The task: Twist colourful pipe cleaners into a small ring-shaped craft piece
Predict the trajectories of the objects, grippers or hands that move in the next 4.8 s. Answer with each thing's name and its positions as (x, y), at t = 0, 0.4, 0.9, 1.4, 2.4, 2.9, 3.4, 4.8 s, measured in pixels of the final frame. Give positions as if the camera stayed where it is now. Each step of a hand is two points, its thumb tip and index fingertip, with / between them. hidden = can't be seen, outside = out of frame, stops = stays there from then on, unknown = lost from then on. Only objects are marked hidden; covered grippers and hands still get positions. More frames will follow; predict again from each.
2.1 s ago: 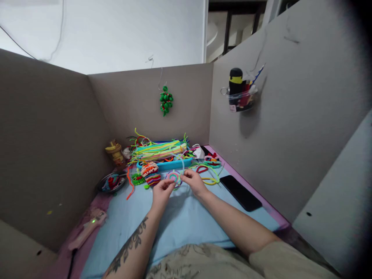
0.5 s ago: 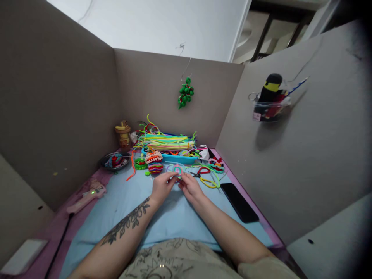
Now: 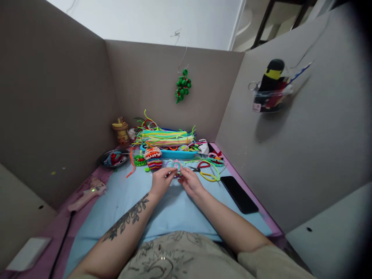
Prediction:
pink and light blue pipe cleaner ring: (176, 167) (177, 167) (175, 165) (178, 167) (175, 166) (174, 165) (171, 160) (176, 165)
right hand: (181, 168)/(183, 173) (182, 167)/(183, 172) (183, 167)/(184, 169) (188, 165)/(187, 163) (187, 166)/(187, 166) (178, 172)/(177, 171) (175, 177)/(175, 174) (180, 170)/(180, 172)

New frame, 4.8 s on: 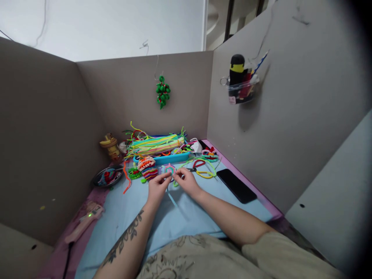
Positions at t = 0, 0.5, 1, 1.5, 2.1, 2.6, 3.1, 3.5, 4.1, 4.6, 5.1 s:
left hand: (172, 178)/(171, 173) (172, 179)/(171, 175) (172, 178)/(171, 173) (167, 175)/(166, 170) (167, 175)/(166, 172) (168, 174)/(159, 175) (171, 175)/(162, 176) (170, 175)/(161, 177) (169, 175)/(162, 172) (172, 179)/(171, 174) (171, 179)/(171, 175)
right hand: (174, 175)/(175, 177) (174, 175)/(176, 176) (173, 175)/(177, 179) (172, 182)/(169, 176) (169, 188)/(165, 187) (170, 187)/(169, 188) (180, 168)/(181, 172) (174, 174)/(177, 176) (176, 171)/(182, 176) (176, 172)/(180, 176) (176, 172)/(179, 176)

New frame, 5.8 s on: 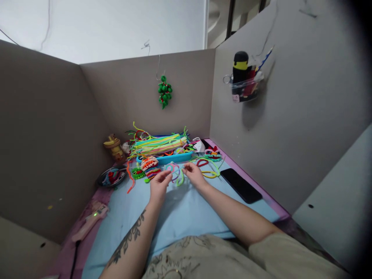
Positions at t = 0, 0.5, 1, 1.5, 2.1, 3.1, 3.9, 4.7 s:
right hand: (182, 170)/(184, 168) (183, 169)/(185, 169) (181, 171)/(186, 172) (185, 166)/(188, 168) (179, 173)/(181, 172) (186, 166)/(185, 163) (177, 181)/(176, 172) (176, 183)/(174, 184)

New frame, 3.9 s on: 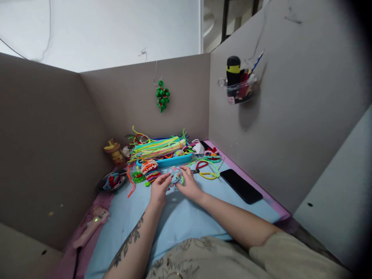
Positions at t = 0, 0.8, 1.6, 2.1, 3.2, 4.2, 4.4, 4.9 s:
right hand: (178, 183)/(177, 175) (176, 185)/(174, 187) (179, 179)/(177, 175) (177, 177)/(178, 175) (177, 176)/(178, 179) (173, 186)/(172, 186) (174, 186)/(173, 186) (178, 176)/(180, 176)

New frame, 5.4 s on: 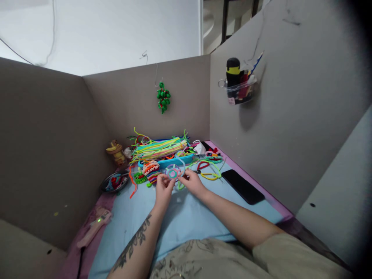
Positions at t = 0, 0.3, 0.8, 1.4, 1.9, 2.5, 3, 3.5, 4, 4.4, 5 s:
left hand: (175, 179)/(168, 179) (173, 178)/(166, 177) (176, 179)/(169, 178) (175, 179)/(168, 173) (180, 185)/(179, 180) (173, 180)/(172, 176) stops
right hand: (178, 177)/(181, 179) (177, 180)/(180, 184) (180, 174)/(186, 178) (183, 171)/(184, 176) (182, 172)/(185, 178) (183, 171)/(184, 172) (183, 173)/(184, 173) (183, 172)/(183, 173) (182, 173)/(186, 177) (179, 178)/(179, 180) (178, 179)/(180, 175)

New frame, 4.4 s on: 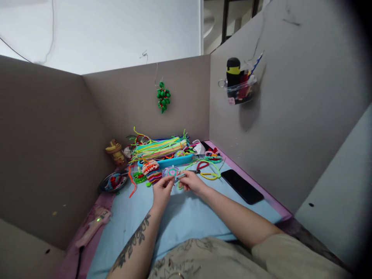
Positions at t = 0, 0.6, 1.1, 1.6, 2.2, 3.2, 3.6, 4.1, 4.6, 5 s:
right hand: (178, 178)/(179, 179) (178, 179)/(180, 175) (174, 184)/(177, 180) (175, 187)/(172, 181) (179, 179)/(178, 176) (179, 178)/(175, 177) (180, 180)/(176, 175) (180, 179)/(176, 179) (178, 181)/(172, 176) (177, 179)/(174, 176)

